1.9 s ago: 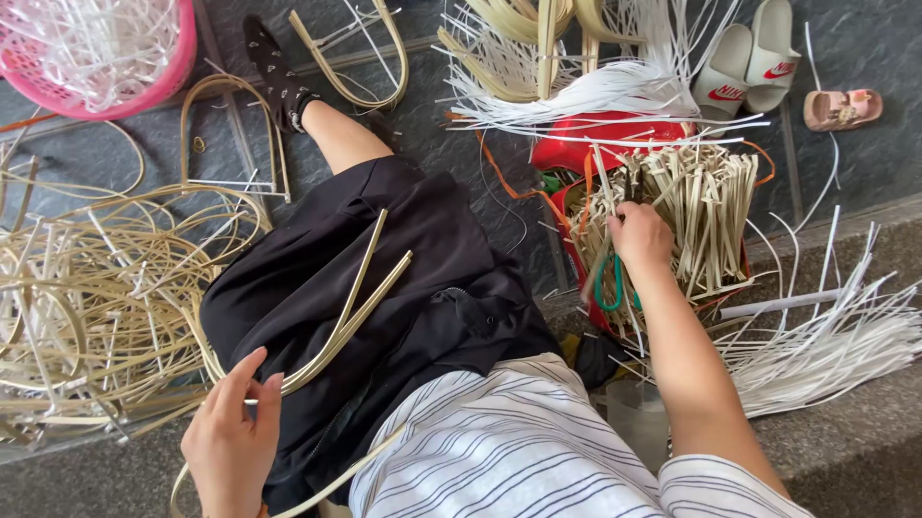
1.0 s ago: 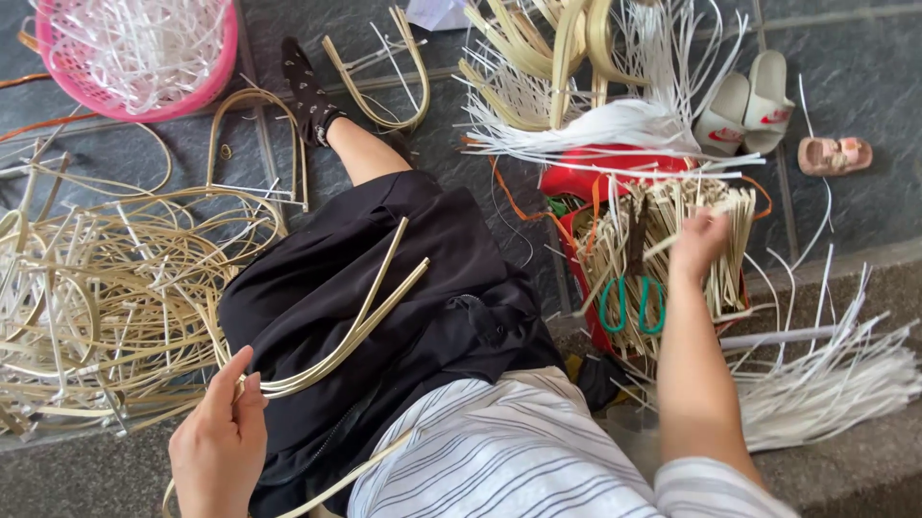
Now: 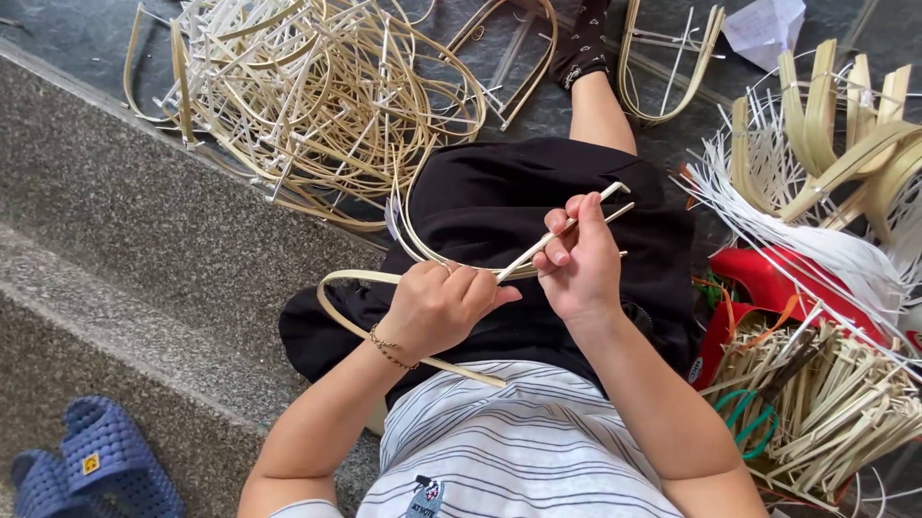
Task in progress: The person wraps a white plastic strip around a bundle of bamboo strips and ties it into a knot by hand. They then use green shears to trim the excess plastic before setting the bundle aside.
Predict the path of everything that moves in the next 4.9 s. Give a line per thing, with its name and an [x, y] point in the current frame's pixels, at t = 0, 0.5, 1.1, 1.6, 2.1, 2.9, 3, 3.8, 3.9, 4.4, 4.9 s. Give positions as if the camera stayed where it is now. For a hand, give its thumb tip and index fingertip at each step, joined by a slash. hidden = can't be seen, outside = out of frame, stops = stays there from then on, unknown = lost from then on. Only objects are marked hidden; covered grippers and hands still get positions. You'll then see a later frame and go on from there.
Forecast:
long curved bamboo strip: [321, 291] [316, 297] [283, 288] [280, 338] [317, 327] [360, 294] [361, 293] [351, 283] [350, 291] [338, 290] [329, 303]
short bamboo stick with bent ends: [555, 235] [488, 271] [566, 278] [491, 330] [490, 339] [506, 338] [503, 339] [499, 318] [499, 322] [507, 325] [495, 323]
white plastic strip: hidden hidden hidden hidden hidden hidden hidden hidden hidden [421, 199] [641, 147]
left hand: [516, 296]/[474, 294] [484, 272]/[488, 237] [264, 158]/[294, 154] [254, 214]/[272, 194] [484, 291]/[492, 279] [501, 288]/[504, 283] [493, 288]/[496, 283] [487, 280]/[492, 270] [486, 279]/[490, 271] [506, 290]/[514, 279] [493, 268]/[500, 265]
right hand: [601, 192]/[574, 213] [496, 288]/[486, 262] [562, 270]/[537, 249] [484, 322]/[470, 318] [483, 324]/[474, 323] [589, 289]/[585, 284] [690, 249]/[690, 249] [714, 251]/[727, 245] [716, 234]/[724, 236] [588, 228]/[571, 224] [827, 194]/[810, 230]

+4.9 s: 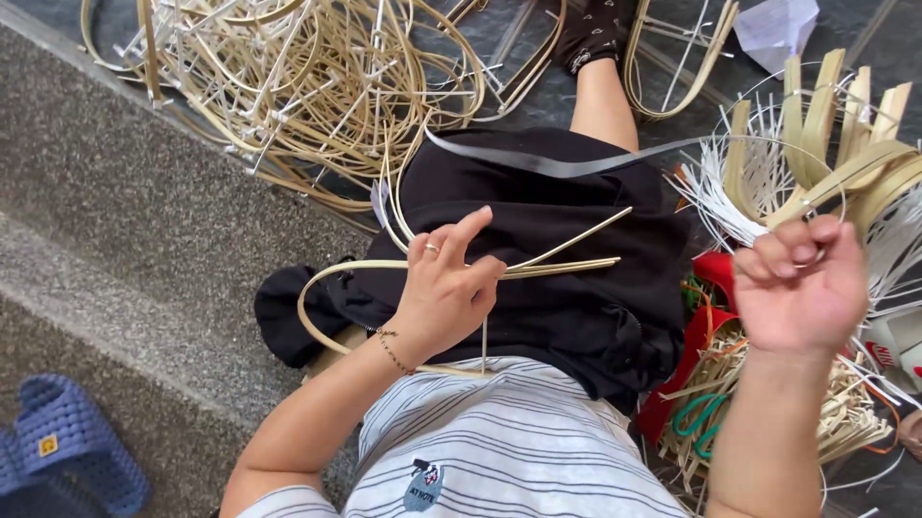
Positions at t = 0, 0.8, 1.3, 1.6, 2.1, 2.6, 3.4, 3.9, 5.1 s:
long curved bamboo strip: [303, 302] [305, 301] [301, 302] [301, 301] [304, 319] [302, 312] [301, 318] stops
white plastic strip: [648, 152] [521, 206] [519, 205] [504, 213] [483, 183] [501, 173] [499, 171] [498, 170] [562, 175]
left hand: [486, 274]/[495, 272] [500, 296]/[509, 280] [498, 298]/[512, 276] [498, 295]/[514, 278] [489, 316]/[499, 301] [485, 298]/[494, 285] [473, 292]/[486, 276] [476, 283]/[483, 271] [497, 301]/[490, 291]
right hand: [833, 225]/[811, 259] [527, 313]/[531, 306] [520, 311]/[524, 304] [515, 307]/[514, 300] [490, 278]/[495, 282] [506, 285]/[493, 250] [469, 307]/[475, 294] [482, 308]/[489, 283] [505, 260]/[512, 243]

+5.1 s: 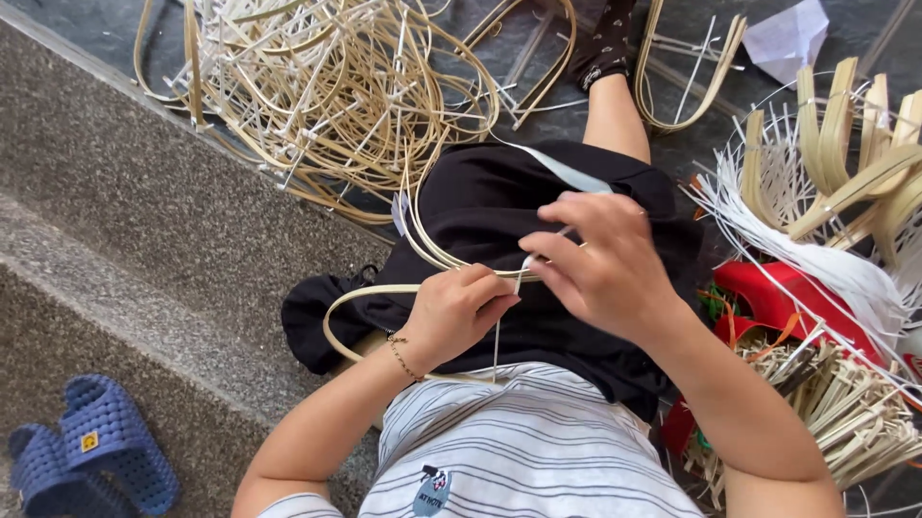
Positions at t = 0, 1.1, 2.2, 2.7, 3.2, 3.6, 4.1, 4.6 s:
long curved bamboo strip: [327, 321] [314, 332] [323, 315] [372, 361] [331, 332] [344, 320] [353, 309] [334, 312]
short bamboo stick with bent ends: [497, 338] [492, 334] [495, 345] [505, 340] [499, 334] [517, 342] [517, 334] [509, 329]
white plastic strip: [576, 177] [526, 219] [594, 201] [568, 196] [604, 187] [551, 176] [584, 230] [596, 228]
left hand: [514, 302]/[507, 292] [496, 296]/[501, 286] [490, 327]/[495, 318] [503, 305]/[518, 299] [503, 285]/[497, 273] [524, 319]/[508, 304] [508, 292]/[511, 279] [505, 303]/[515, 291]
right hand: [524, 258]/[530, 242] [505, 348]/[508, 338] [508, 321]/[502, 308] [538, 324]/[532, 324] [686, 284]/[679, 277] [521, 269]/[526, 286] [527, 356]/[516, 334] [528, 259]/[514, 277]

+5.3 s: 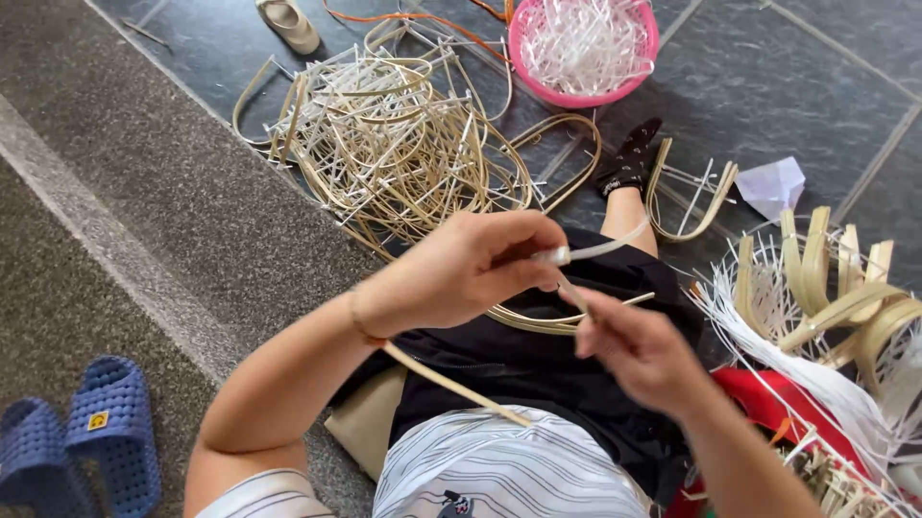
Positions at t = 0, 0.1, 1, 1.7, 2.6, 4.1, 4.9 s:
long curved bamboo strip: [392, 350] [383, 356] [371, 382] [383, 321] [401, 368] [374, 368] [377, 362]
short bamboo stick with bent ends: [575, 296] [575, 305] [557, 298] [549, 376] [568, 360] [557, 340] [582, 336]
white plastic strip: [612, 245] [614, 274] [636, 301] [670, 324] [545, 314] [546, 355] [671, 385]
left hand: [551, 273]/[554, 256] [532, 299]/[540, 285] [507, 282]/[492, 278] [487, 341]/[490, 328] [505, 339]/[495, 326] [514, 342]/[500, 334] [523, 328]/[513, 325]
right hand: [587, 347]/[576, 288] [597, 340]/[573, 295] [599, 362]/[586, 351] [499, 309]/[482, 315] [561, 310]/[554, 313] [571, 366]/[549, 368] [538, 373]/[535, 373]

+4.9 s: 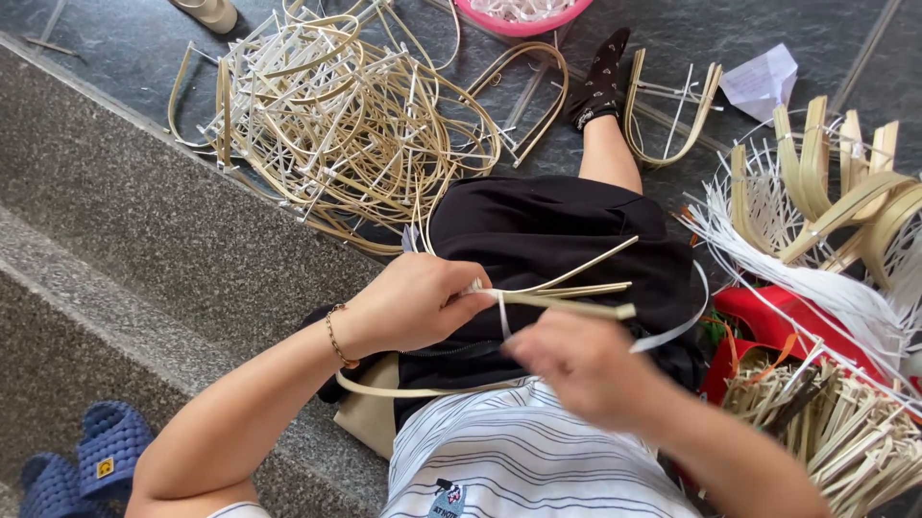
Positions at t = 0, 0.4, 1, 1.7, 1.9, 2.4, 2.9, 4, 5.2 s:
long curved bamboo strip: [340, 376] [337, 372] [347, 383] [363, 387] [366, 388] [375, 389] [384, 391] [340, 380] [338, 348]
short bamboo stick with bent ends: [555, 304] [506, 320] [520, 297] [561, 365] [556, 378] [551, 345] [545, 311] [540, 333] [530, 331]
white plastic strip: [655, 341] [642, 302] [651, 319] [639, 332] [635, 292] [626, 350] [660, 349] [652, 433] [541, 348]
left hand: [490, 308]/[482, 304] [476, 314]/[472, 304] [448, 312]/[454, 305] [485, 347]/[480, 333] [492, 367]/[478, 350] [481, 341]/[476, 335] [479, 318]/[474, 315] [491, 320]/[479, 315] [502, 341]/[489, 338]
right hand: [514, 351]/[513, 350] [515, 355]/[516, 353] [527, 340]/[521, 337] [496, 334]/[493, 335] [514, 325]/[492, 319] [510, 390]/[504, 392] [525, 381]/[515, 381] [524, 375]/[519, 364] [562, 334]/[554, 349]

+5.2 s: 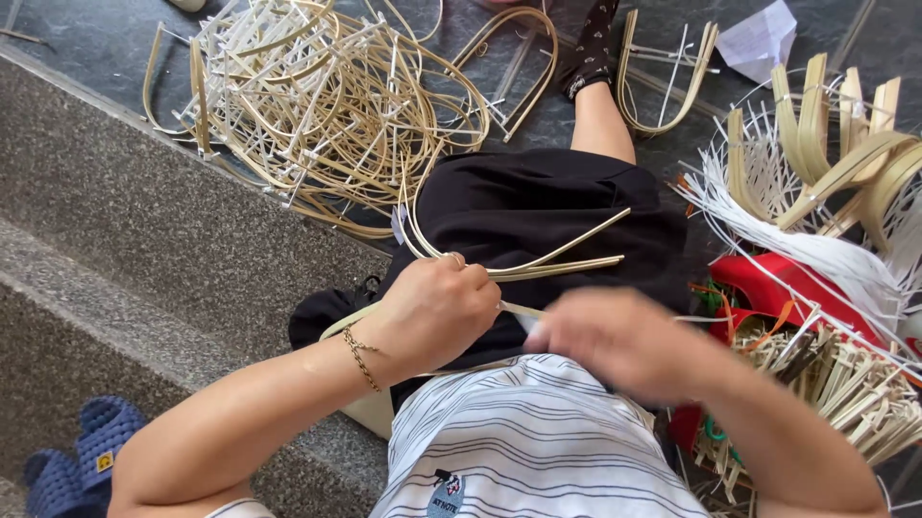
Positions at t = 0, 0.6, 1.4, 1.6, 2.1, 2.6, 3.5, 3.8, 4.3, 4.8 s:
short bamboo stick with bent ends: [521, 311] [544, 333] [536, 337] [518, 309] [524, 320] [520, 327] [505, 323] [510, 329] [505, 310] [506, 320]
white plastic strip: [533, 328] [516, 325] [515, 327] [531, 319] [513, 351] [516, 325] [528, 291] [523, 297] [525, 320] [510, 353]
left hand: [492, 322]/[480, 319] [499, 322]/[484, 322] [503, 321]/[482, 324] [500, 313]/[479, 315] [502, 320]/[485, 323] [498, 325]/[490, 324] [501, 328]/[486, 326] [507, 335]/[493, 332] [504, 321]/[486, 320] [504, 324]/[490, 324]
right hand: [554, 313]/[547, 329] [524, 336]/[503, 338] [520, 336]/[516, 339] [543, 320]/[536, 330] [528, 373]/[514, 374] [519, 321]/[507, 328] [540, 300]/[532, 314] [532, 313]/[521, 319] [546, 323]/[531, 330] [524, 368]/[516, 370]

